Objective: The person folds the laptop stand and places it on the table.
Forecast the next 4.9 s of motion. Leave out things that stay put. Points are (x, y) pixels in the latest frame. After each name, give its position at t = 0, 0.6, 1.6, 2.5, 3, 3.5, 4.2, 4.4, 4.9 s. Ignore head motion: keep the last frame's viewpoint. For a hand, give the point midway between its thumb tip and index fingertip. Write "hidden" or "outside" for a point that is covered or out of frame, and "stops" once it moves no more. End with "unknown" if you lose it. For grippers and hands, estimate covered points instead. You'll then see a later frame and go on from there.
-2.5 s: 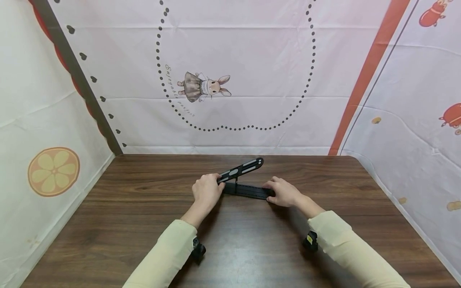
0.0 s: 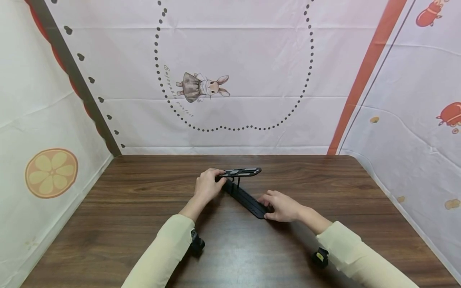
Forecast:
left hand: (223, 174) (224, 174) (223, 175) (226, 175) (229, 174) (233, 172) (230, 171) stops
right hand: (259, 210) (256, 215) (248, 218) (248, 218) (248, 218) (248, 217) (241, 218) stops

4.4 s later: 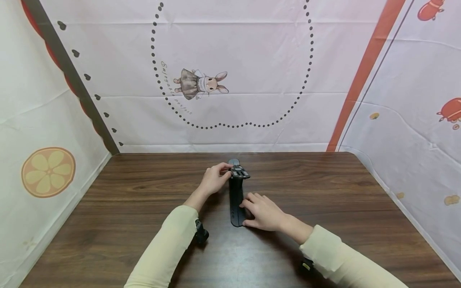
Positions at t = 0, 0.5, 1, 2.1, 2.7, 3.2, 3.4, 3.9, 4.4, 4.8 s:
left hand: (228, 169) (227, 169) (226, 169) (228, 180) (229, 180) (228, 180) (229, 179) (229, 178) (229, 176) (228, 174)
right hand: (238, 216) (237, 217) (240, 213) (240, 181) (237, 181) (237, 180) (238, 180) (237, 179) (239, 177) (240, 176)

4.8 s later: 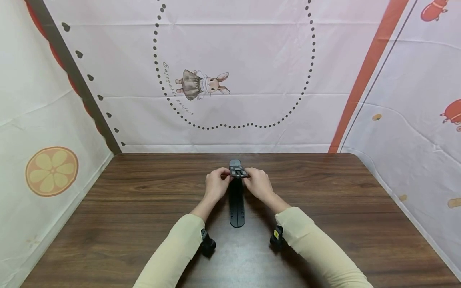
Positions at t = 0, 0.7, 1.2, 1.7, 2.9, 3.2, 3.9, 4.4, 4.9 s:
left hand: (229, 175) (228, 172) (228, 174) (229, 176) (228, 181) (228, 182) (227, 186) stops
right hand: (241, 176) (240, 171) (240, 173) (240, 175) (239, 181) (239, 182) (239, 185) (239, 187) (239, 189)

